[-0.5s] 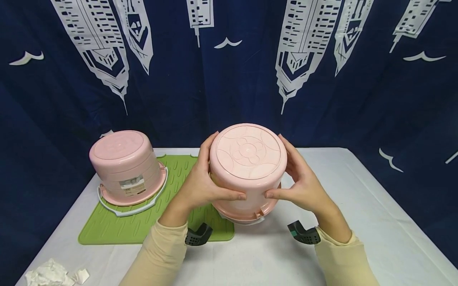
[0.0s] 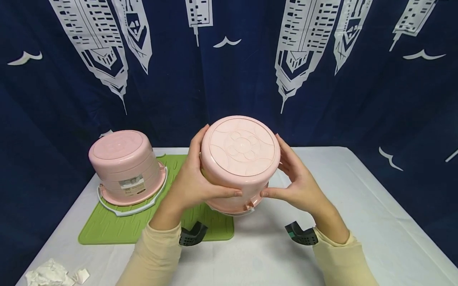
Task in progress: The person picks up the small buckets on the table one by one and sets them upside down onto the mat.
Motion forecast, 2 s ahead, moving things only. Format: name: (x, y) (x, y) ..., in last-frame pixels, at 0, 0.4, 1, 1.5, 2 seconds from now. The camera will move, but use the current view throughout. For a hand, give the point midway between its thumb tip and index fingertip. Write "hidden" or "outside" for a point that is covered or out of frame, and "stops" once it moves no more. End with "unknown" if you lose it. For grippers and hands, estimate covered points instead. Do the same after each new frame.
small pink bucket: (239, 164) (204, 153) (202, 159) (201, 164) (200, 165)
left hand: (228, 159) (195, 143) (197, 146) (198, 153) (197, 155)

